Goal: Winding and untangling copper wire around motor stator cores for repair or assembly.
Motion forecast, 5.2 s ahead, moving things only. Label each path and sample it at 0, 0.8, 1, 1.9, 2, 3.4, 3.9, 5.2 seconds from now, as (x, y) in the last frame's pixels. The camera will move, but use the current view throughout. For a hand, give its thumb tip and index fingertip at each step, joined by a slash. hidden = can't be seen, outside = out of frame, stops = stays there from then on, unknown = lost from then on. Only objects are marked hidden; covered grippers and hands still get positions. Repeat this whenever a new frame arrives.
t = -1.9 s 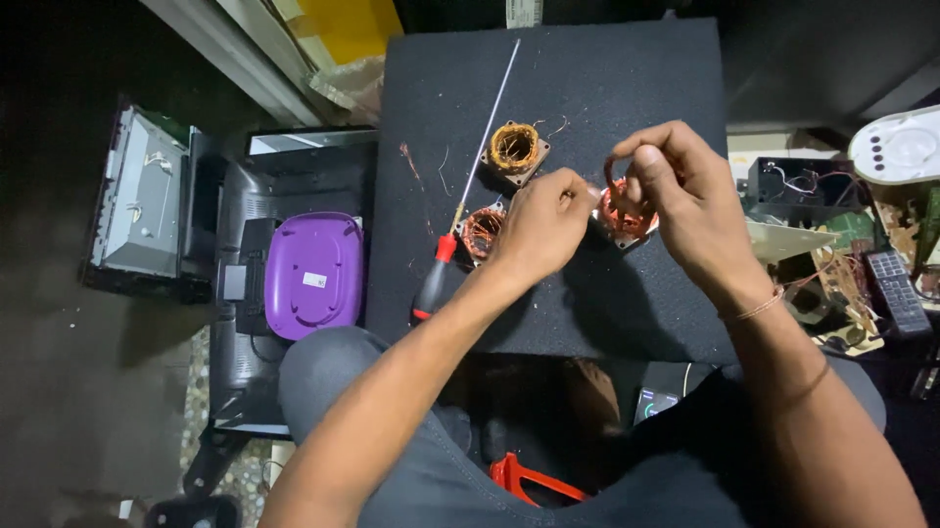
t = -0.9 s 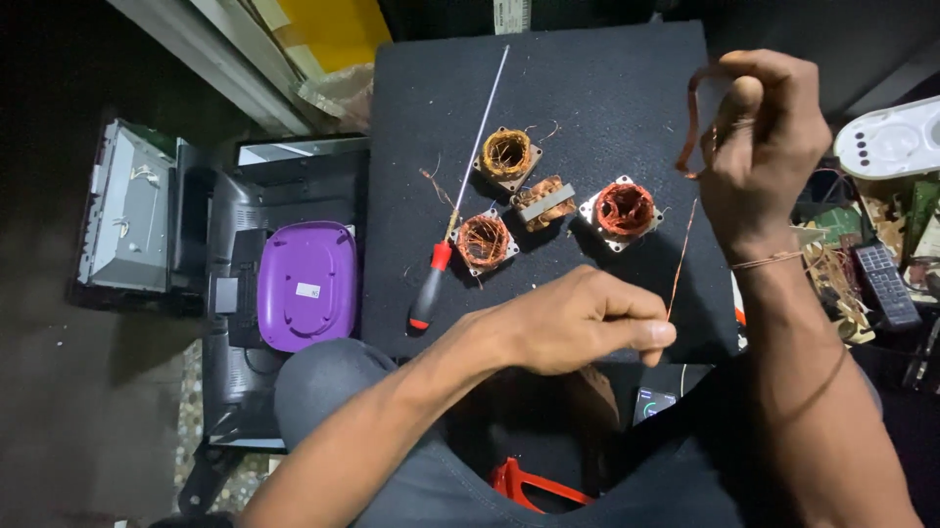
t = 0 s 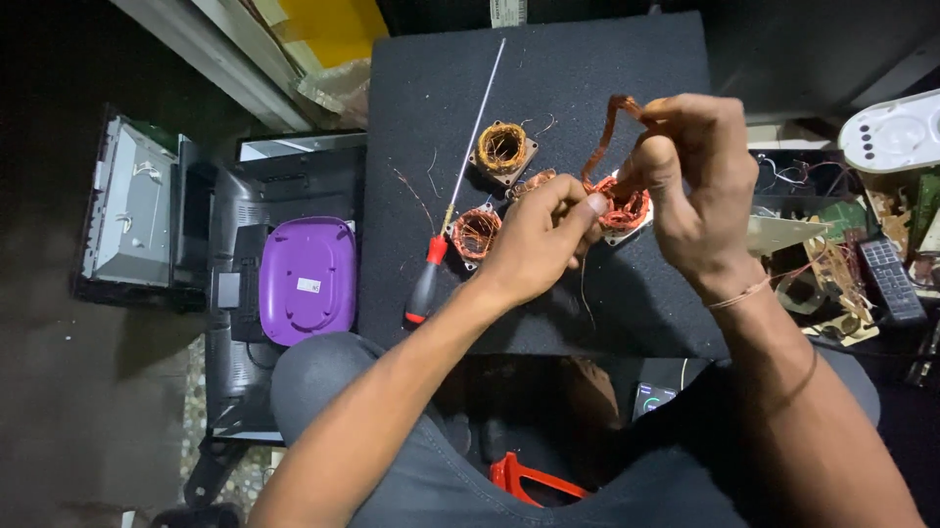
copper wire coil loop: (624, 144) (602, 152) (618, 141) (611, 164) (614, 164) (601, 202) (592, 176) (672, 138)
long thin copper wire strand: (585, 286) hidden hidden hidden hidden hidden hidden (625, 226)
left hand: (599, 201)/(592, 224) (562, 172)/(556, 186) (564, 168)/(559, 183) (556, 153)/(570, 154) (560, 153)/(573, 155) (578, 160)/(592, 162) (573, 169)/(585, 152) (608, 257)/(618, 275)
right hand: (650, 147)/(656, 116) (615, 185)/(609, 129) (585, 181)/(589, 163) (684, 113)/(670, 121) (681, 115)/(671, 121) (617, 136)/(589, 168) (600, 139)/(586, 141) (709, 87)/(695, 91)

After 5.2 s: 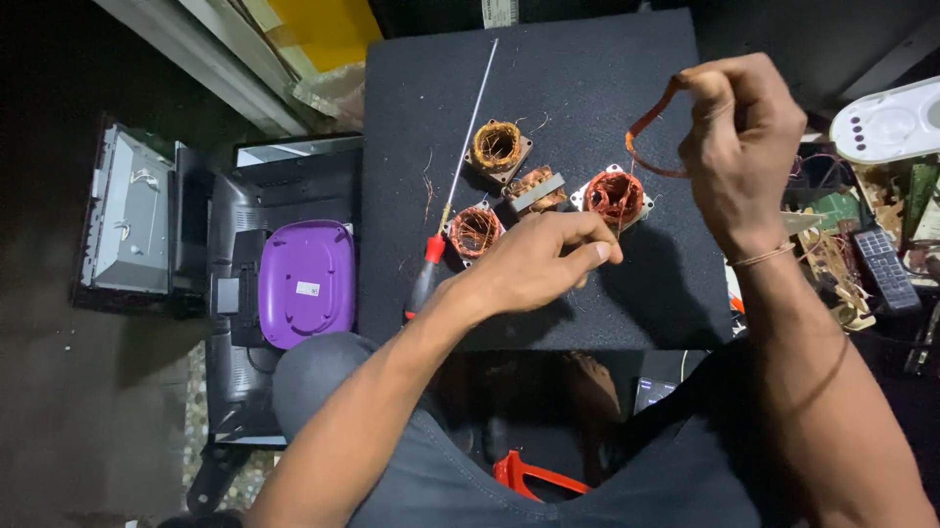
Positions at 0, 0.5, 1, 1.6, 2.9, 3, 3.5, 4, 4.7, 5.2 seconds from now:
copper wire coil loop: (665, 129) (615, 170) (595, 159) (603, 185) (655, 126) (661, 120) (722, 89) (808, 48) (694, 56) (637, 89)
long thin copper wire strand: (621, 217) hidden hidden hidden hidden hidden (670, 268) (640, 131) (435, 165) (310, 140)
left hand: (606, 247)/(615, 265) (597, 187)/(602, 201) (557, 157)/(564, 174) (575, 158)/(583, 173) (616, 231)/(621, 254) (609, 250)/(616, 278) (648, 356)/(655, 389) (463, 250)/(486, 259) (219, 277)/(252, 312) (302, 206)/(346, 181)
right hand: (700, 77)/(686, 82) (603, 165)/(606, 139) (604, 146)/(600, 122) (612, 157)/(589, 159) (688, 91)/(664, 90) (698, 87)/(676, 83) (777, 56)/(753, 48) (862, 36)/(843, 68) (742, 47)/(730, 31) (684, 46)/(696, 38)

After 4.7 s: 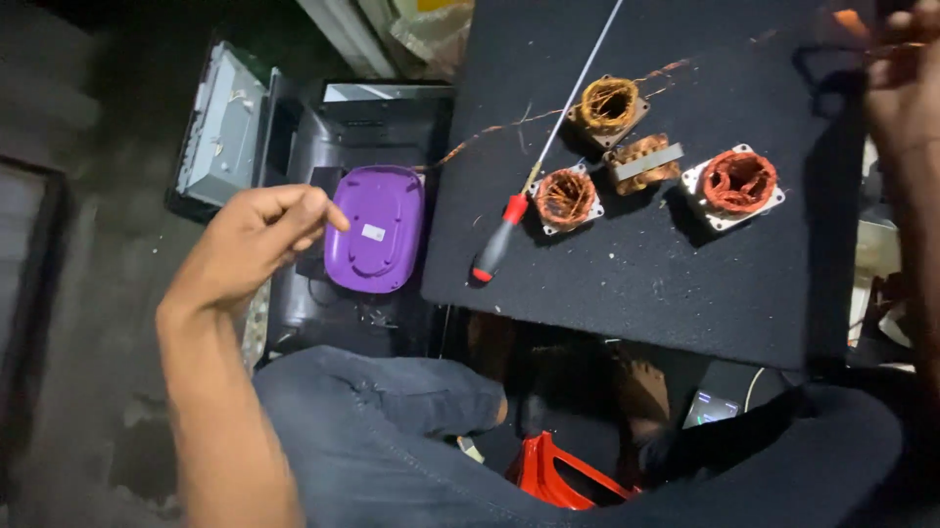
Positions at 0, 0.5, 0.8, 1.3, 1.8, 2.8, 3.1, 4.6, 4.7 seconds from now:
copper wire coil loop: (874, 29) (796, 59) (800, 59) (811, 57) stops
long thin copper wire strand: (543, 117) (467, 41) (611, 43) (683, 89) (719, 112) (659, 22) (665, 14) (570, 84) (543, 90)
left hand: (324, 192)/(346, 235) (443, 116)/(490, 97) (589, 97)/(631, 109) (656, 222)/(661, 240) (489, 199)/(499, 226) (558, 88)/(583, 90) (554, 45)/(579, 45) (392, 207)/(368, 184) (379, 226)/(365, 210)
right hand: outside/(931, 2) (875, 10)/(895, 1) (763, 50)/(725, 58) (747, 91)/(709, 105) outside (743, 81)/(700, 90) (597, 226)/(589, 132) (825, 124)/(821, 122) (828, 121)/(824, 119)

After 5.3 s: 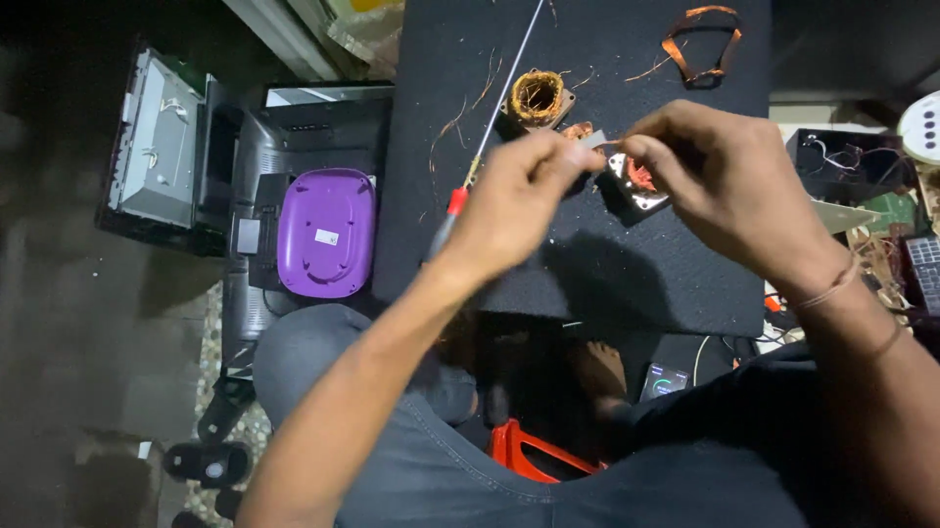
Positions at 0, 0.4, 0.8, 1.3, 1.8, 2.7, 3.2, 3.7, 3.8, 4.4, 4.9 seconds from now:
long thin copper wire strand: (458, 117) (479, 96) (462, 109) (458, 219) (467, 308) (519, 336) (542, 371) (556, 335) (554, 338) (568, 338) (567, 341)
gray stator core with copper windings and blue lead: (585, 141) (585, 141) (585, 141) (585, 141) (585, 141) (559, 181) (617, 221) (609, 230) (603, 227) (593, 238) (596, 251)
left hand: (582, 150)/(603, 159) (500, 141)/(499, 164) (557, 184)/(563, 105) (568, 156)/(574, 159) (550, 191)/(542, 190) (544, 242)/(552, 256) (569, 287)/(557, 306) (581, 251)/(596, 255) (583, 248)/(597, 255) (585, 261)/(594, 269) (584, 269)/(597, 268)
right hand: (627, 149)/(623, 151) (627, 186)/(611, 190) (607, 186)/(589, 183) (614, 117)/(616, 127) (584, 120)/(580, 120) (558, 194)/(583, 165) (605, 222)/(643, 206) (588, 239)/(625, 222) (586, 244)/(620, 218) (617, 228)/(602, 226) (618, 249)/(612, 243)

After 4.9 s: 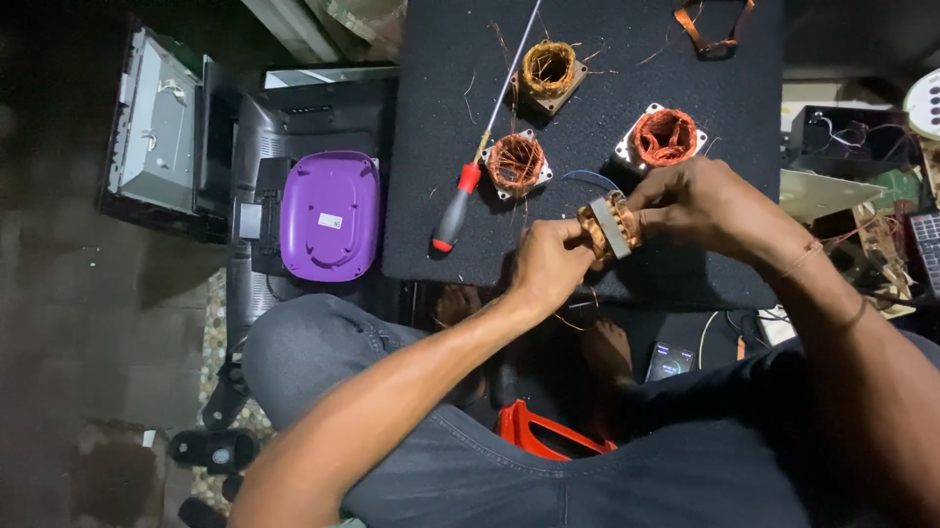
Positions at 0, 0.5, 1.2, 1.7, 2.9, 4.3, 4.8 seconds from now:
long thin copper wire strand: (579, 320) (577, 312) hidden hidden (482, 318) (474, 311) (482, 309)
gray stator core with copper windings and blue lead: (609, 227) (613, 227) (614, 202) (609, 174) (604, 125) (577, 130) (587, 135)
left hand: (596, 247)/(609, 247) (592, 244)/(604, 253) (592, 225)/(597, 227) (615, 227)/(610, 242) (606, 117)/(587, 105) (578, 92)/(583, 106) (584, 101)/(587, 107)
right hand: (631, 227)/(624, 221) (626, 223)/(629, 234) (657, 164)/(652, 174) (620, 99)/(616, 111) (605, 49)/(601, 55) (573, 135)/(577, 101) (577, 114)/(577, 103)

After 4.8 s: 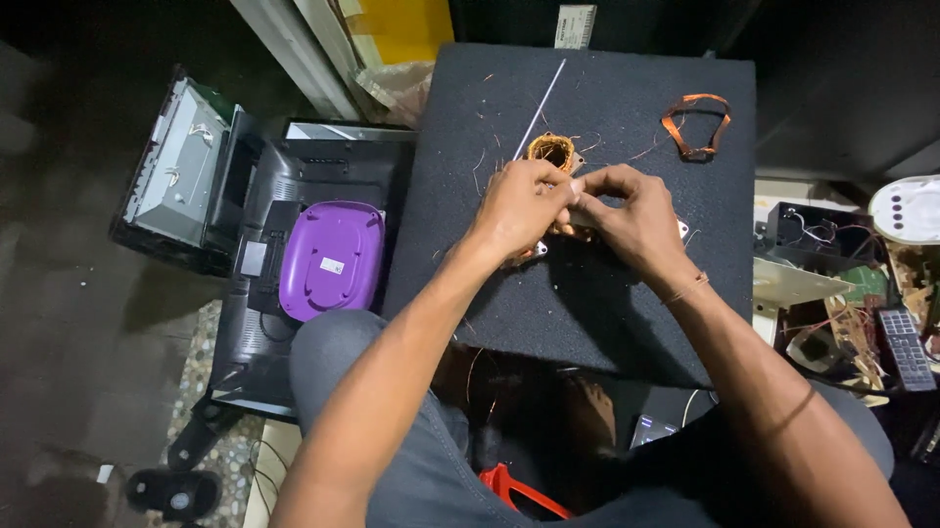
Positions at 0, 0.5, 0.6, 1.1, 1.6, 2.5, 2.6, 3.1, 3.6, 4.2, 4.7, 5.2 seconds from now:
long thin copper wire strand: (472, 370) (474, 364) (467, 367) (465, 365) (463, 363) (429, 210) (429, 205) (446, 216) (459, 177) (475, 132) hidden hidden
gray stator core with copper windings and blue lead: (579, 220) (579, 216) (575, 214) (574, 211) (580, 215) (577, 218) (575, 221) (584, 219) (588, 214) (586, 215) (591, 220) (598, 217)
left hand: (577, 191)/(580, 195) (566, 209)/(564, 203) (556, 214)/(555, 220) (562, 236)/(558, 243) (575, 217)/(576, 190) (564, 231)/(574, 190) (568, 237)/(576, 193) (551, 232)/(579, 182) (576, 235)/(580, 182) (572, 229)/(574, 187) (577, 239)/(583, 194) (554, 216)/(578, 188)
right hand: (571, 199)/(571, 190) (586, 183)/(586, 180) (586, 180)/(586, 177) (597, 162)/(600, 160) (624, 135)/(627, 130) (642, 145)/(651, 143) (660, 134)/(667, 132) (798, 89)/(809, 72) (589, 263)/(588, 269) (561, 287)/(558, 301) (554, 282)/(554, 291) (591, 322)/(585, 259)

